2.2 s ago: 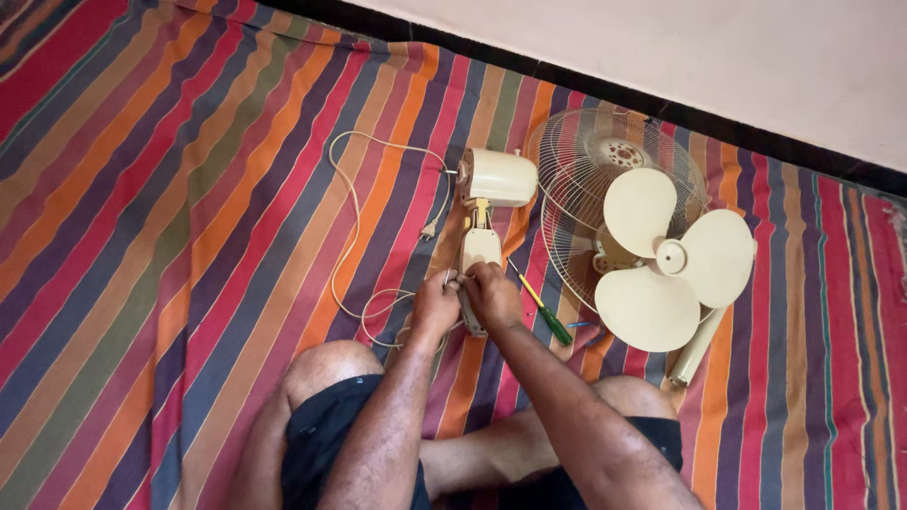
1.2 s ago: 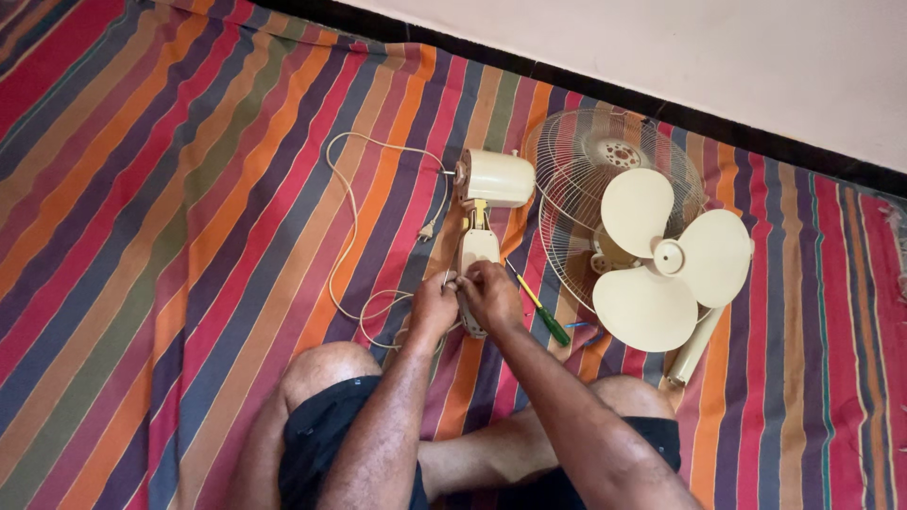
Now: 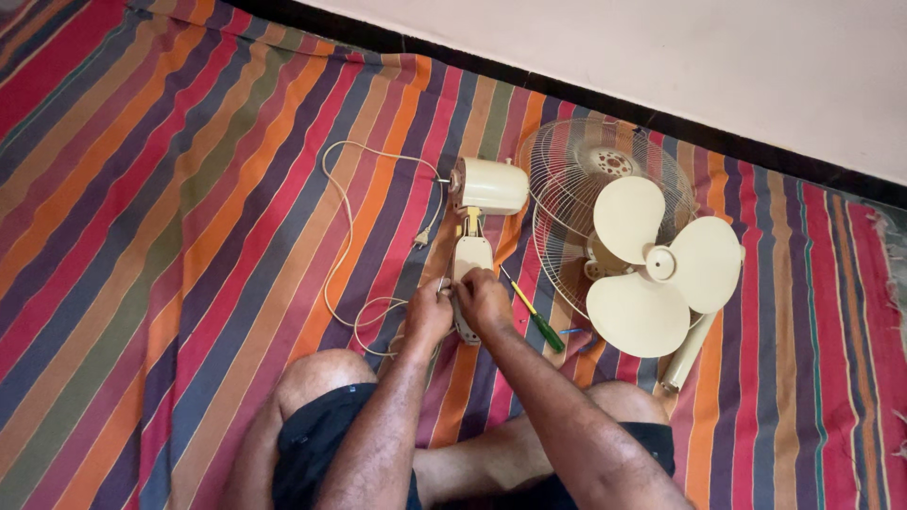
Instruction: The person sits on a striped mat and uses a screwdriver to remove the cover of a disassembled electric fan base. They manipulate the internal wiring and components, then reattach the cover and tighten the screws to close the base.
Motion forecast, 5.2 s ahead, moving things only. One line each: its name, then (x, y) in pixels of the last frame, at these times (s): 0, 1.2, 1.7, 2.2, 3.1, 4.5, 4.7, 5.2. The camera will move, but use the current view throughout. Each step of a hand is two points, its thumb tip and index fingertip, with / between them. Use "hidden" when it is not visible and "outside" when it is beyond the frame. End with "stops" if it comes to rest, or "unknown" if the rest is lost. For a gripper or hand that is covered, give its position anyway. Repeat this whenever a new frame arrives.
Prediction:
left hand: (446, 290)/(449, 282) (446, 290)/(450, 281) (447, 289)/(452, 282) (448, 291)/(456, 280) (455, 281)/(459, 276) (460, 276)/(462, 267) (457, 277)/(463, 267) (462, 276)/(471, 257)
right hand: (457, 284)/(466, 281) (456, 284)/(468, 281) (457, 282)/(463, 281) (501, 292)/(501, 292) (516, 319)/(518, 316) (478, 251)/(477, 243) (477, 258)/(476, 251) (478, 263)/(479, 258)

